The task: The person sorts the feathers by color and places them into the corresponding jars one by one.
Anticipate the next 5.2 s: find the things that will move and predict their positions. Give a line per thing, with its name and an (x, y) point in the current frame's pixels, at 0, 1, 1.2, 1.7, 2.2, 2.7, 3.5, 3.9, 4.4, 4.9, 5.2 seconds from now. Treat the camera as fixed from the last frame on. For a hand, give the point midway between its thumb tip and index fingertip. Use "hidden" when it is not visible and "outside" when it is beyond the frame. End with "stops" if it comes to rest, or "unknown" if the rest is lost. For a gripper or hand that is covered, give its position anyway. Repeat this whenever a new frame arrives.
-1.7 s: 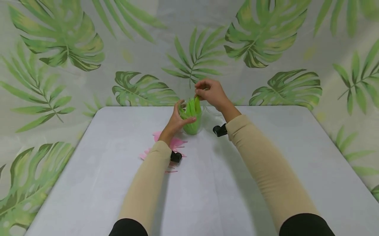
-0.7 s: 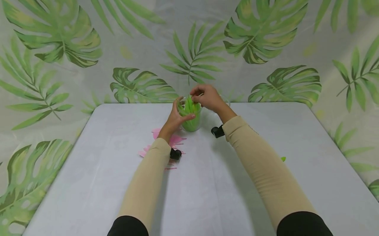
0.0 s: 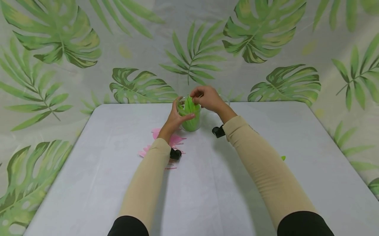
green feather: (283, 158) (283, 158) (283, 158) (267, 164) (259, 164) (255, 139) (257, 114) (248, 106) (238, 85) (212, 82) (199, 94)
right hand: (194, 99) (236, 126) (256, 144) (263, 169) (261, 168) (261, 142) (256, 96) (253, 85) (246, 67) (219, 63) (204, 75)

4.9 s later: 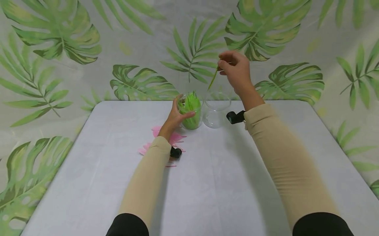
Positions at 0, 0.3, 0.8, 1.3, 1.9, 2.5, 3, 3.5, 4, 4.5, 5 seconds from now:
green feather: (213, 79) (201, 92) (197, 102) (197, 104) (197, 104) hidden hidden hidden hidden hidden hidden
thin pale pink feather: hidden hidden hidden hidden hidden hidden hidden (166, 130) (166, 130) (176, 127) (179, 128)
right hand: (220, 61) (205, 73) (198, 83) (198, 85) (197, 89) (201, 91) (225, 101) (236, 115) (234, 108) (221, 103) (219, 103)

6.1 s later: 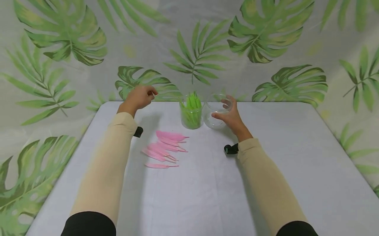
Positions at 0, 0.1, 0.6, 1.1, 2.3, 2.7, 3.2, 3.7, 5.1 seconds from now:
thin pale pink feather: hidden hidden (182, 78) (213, 97) (218, 108) (216, 121) stops
broad bright pink feather: (171, 136) (171, 136) (171, 136) (171, 136) (171, 136) (171, 136) (171, 136) (179, 140) (171, 135)
left hand: (159, 97) (158, 93) (193, 62) (217, 80) (224, 94) (219, 91) (195, 120) (190, 137) (185, 130)

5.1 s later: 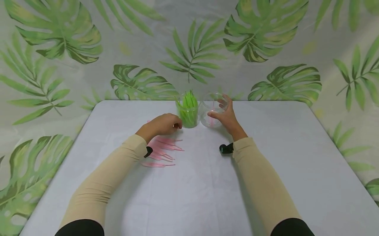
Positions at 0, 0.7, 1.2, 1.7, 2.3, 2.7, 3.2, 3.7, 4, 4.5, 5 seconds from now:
broad bright pink feather: (168, 134) (188, 105) (206, 80) (218, 100) (216, 106) (215, 108) (215, 109) (217, 112) stops
left hand: (181, 129) (178, 91) (209, 68) (220, 84) (222, 90) (221, 92) (222, 92) (204, 92) (188, 128) (183, 140) (183, 139)

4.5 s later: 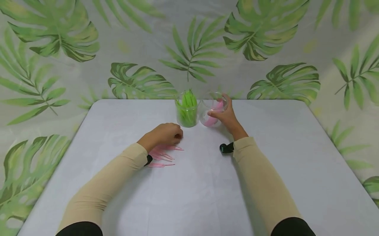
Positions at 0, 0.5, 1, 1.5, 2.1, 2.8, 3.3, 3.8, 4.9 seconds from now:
light pink feather: (172, 142) (173, 142) (166, 122) (161, 103) (202, 82) (218, 99) (214, 103) (213, 105) hidden
left hand: (182, 140) (183, 139) (176, 123) (178, 93) (207, 71) (222, 87) (219, 90) (219, 91) (205, 86)

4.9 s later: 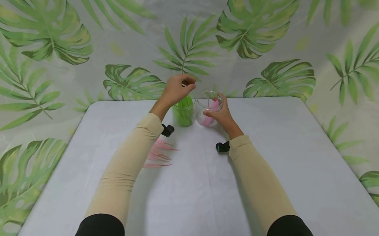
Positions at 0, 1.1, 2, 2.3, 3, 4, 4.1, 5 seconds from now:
light pink feather: (161, 141) (167, 143) (163, 130) (159, 110) (194, 81) (211, 101) (210, 101) (210, 107)
left hand: (198, 86) (171, 143) (172, 128) (173, 111) (198, 66) (213, 88) (213, 89) (214, 94)

